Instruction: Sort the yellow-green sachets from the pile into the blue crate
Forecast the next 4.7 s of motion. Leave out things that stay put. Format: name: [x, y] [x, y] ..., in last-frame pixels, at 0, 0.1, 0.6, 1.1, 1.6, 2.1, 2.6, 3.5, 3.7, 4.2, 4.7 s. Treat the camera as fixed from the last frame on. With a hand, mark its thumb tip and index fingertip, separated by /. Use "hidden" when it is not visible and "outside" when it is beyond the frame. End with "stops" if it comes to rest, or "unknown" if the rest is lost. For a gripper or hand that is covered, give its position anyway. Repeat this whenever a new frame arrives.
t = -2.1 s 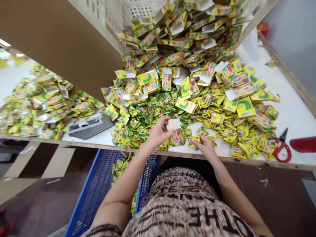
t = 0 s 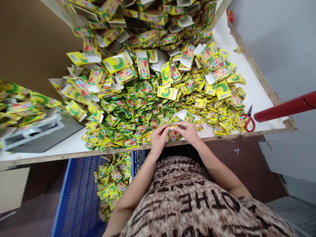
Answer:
yellow-green small carton: hidden hidden hidden [179, 129] [179, 129] [178, 126] [168, 127] [173, 128] [170, 127] [171, 130] [170, 132]
bunch of yellow-green sachets: hidden hidden hidden hidden hidden hidden [190, 124] [176, 122] [173, 121] hidden hidden
left hand: [169, 129]/[170, 124] [170, 128]/[170, 124] [172, 130]/[173, 127] [168, 134]/[168, 130] [126, 167]/[125, 167] [179, 134]/[176, 122] [175, 131]/[166, 122] [179, 131]/[171, 123] [178, 130]/[172, 125] [176, 132]/[174, 127] [170, 130]/[170, 126]
right hand: [173, 128]/[173, 126] [173, 128]/[173, 126] [173, 127]/[174, 129] [191, 127]/[191, 124] [197, 121]/[195, 122] [191, 120]/[190, 121] [195, 125]/[187, 122] [177, 124]/[178, 125] [176, 125]/[174, 122] [176, 125]/[175, 124] [173, 132]/[170, 127]

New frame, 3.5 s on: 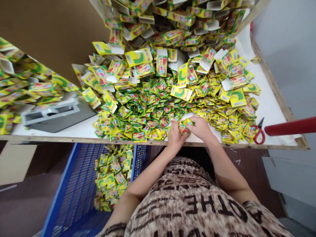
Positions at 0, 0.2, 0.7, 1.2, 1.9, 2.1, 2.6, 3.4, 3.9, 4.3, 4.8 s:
yellow-green small carton: [183, 128] [181, 127] [182, 130] [181, 131] [181, 133] [182, 134] [132, 160] hidden hidden hidden hidden
yellow-green small carton: [181, 93] [181, 93] [181, 93] [181, 93] [181, 93] [181, 93] [181, 93] [184, 93] [183, 124] [183, 129] [181, 132]
bunch of yellow-green sachets: hidden hidden hidden hidden hidden hidden [186, 129] [195, 122] [202, 123] [188, 125] hidden
left hand: [187, 132]/[181, 122] [187, 131]/[181, 125] [185, 132]/[184, 128] [181, 129]/[181, 125] [181, 129]/[182, 127] [182, 135]/[182, 131] [135, 153]/[134, 149] [180, 103]/[185, 93] [184, 121]/[181, 115] [184, 132]/[184, 127] [182, 133]/[181, 128]
right hand: [187, 124]/[188, 126] [187, 126]/[185, 122] [187, 125]/[185, 124] [184, 131]/[181, 127] [184, 129]/[183, 127] [185, 133]/[182, 130] [186, 132]/[187, 128] [194, 122]/[198, 120] [198, 124]/[199, 121] [189, 127]/[186, 126] [180, 131]/[181, 131]

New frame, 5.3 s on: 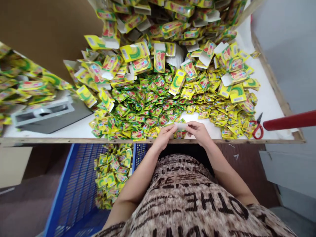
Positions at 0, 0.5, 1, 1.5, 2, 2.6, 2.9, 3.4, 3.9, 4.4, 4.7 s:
yellow-green small carton: [180, 130] [181, 129] [185, 136] [153, 152] hidden hidden hidden hidden hidden hidden hidden
yellow-green small carton: [177, 82] [177, 82] [177, 82] [177, 82] [177, 82] [181, 77] [180, 120] [183, 125] [180, 127] [179, 129] [177, 129]
bunch of yellow-green sachets: hidden hidden hidden hidden hidden [192, 126] [197, 116] [187, 119] [183, 121] [184, 125] [181, 122]
left hand: [178, 128]/[181, 126] [180, 124]/[179, 120] [181, 139]/[185, 135] [155, 146]/[156, 141] [98, 164]/[100, 163] [183, 87]/[180, 75] [177, 121]/[181, 116] [182, 126]/[177, 118] [181, 130]/[181, 126] [180, 131]/[181, 126] [178, 129]/[179, 127]
right hand: [186, 126]/[185, 126] [182, 125]/[182, 123] [188, 140]/[183, 135] [184, 126]/[181, 122] [189, 110]/[189, 107] [192, 128]/[191, 124] [193, 119]/[197, 113] [188, 121]/[187, 117] [183, 126]/[178, 120] [181, 125]/[180, 124] [180, 124]/[177, 124]

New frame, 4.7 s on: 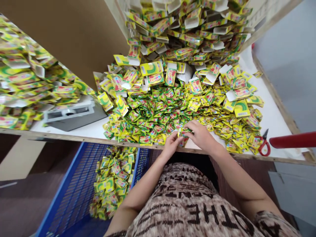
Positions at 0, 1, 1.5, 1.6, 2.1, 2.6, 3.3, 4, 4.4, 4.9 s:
bunch of yellow-green sachets: hidden hidden hidden hidden hidden hidden [196, 134] [197, 132] [197, 131] [194, 146]
left hand: [183, 137]/[184, 134] [185, 139]/[185, 137] [180, 135]/[181, 130] [181, 135]/[181, 130] [182, 136]/[183, 135] [177, 140]/[177, 137] [167, 150]/[168, 149] [190, 134]/[192, 134] [194, 138]/[195, 139] [200, 84]/[192, 82]
right hand: [185, 132]/[183, 132] [186, 138]/[185, 137] [186, 134]/[183, 132] [185, 134]/[184, 132] [186, 134]/[185, 135] [186, 134]/[183, 134] [194, 136]/[199, 134] [196, 128]/[202, 127] [196, 133]/[196, 131] [195, 148]/[192, 147]

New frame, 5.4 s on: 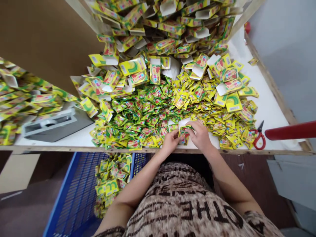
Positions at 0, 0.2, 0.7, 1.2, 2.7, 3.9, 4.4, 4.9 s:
yellow-green small carton: [183, 134] [182, 138] [181, 139] [183, 141] hidden hidden hidden hidden
yellow-green small carton: [155, 71] [155, 71] [155, 71] [155, 71] [155, 71] [155, 71] [156, 67] [182, 132]
bunch of yellow-green sachets: hidden hidden hidden hidden hidden [188, 136] [185, 144] [186, 129]
left hand: [185, 138]/[184, 134] [185, 140]/[183, 137] [185, 141]/[184, 138] [182, 140]/[183, 135] [94, 178]/[90, 178] [178, 120]/[177, 119] [163, 80]/[154, 73] [186, 137]/[180, 130]
right hand: [187, 128]/[186, 126] [187, 133]/[183, 132] [183, 140]/[182, 140] [186, 139]/[185, 138] [156, 143]/[155, 137] [185, 138]/[185, 136] [188, 143]/[186, 142] [184, 131]/[182, 131]

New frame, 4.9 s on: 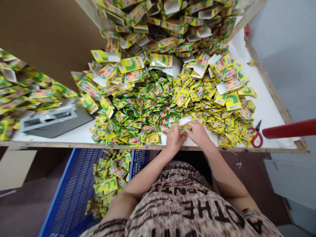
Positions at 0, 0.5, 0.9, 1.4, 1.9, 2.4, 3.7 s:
yellow-green small carton: [183, 130] [179, 135] [181, 137] [179, 138] [164, 148] hidden hidden
left hand: [186, 135]/[181, 128] [183, 139]/[182, 134] [179, 135]/[180, 131] [180, 134]/[180, 132] [161, 146]/[164, 141] [133, 155]/[135, 153] [170, 138]/[169, 132]
right hand: [185, 129]/[183, 129] [181, 134]/[179, 135] [181, 135]/[180, 133] [182, 134]/[182, 133] [177, 131]/[173, 127] [161, 133]/[158, 134] [169, 134]/[167, 134]

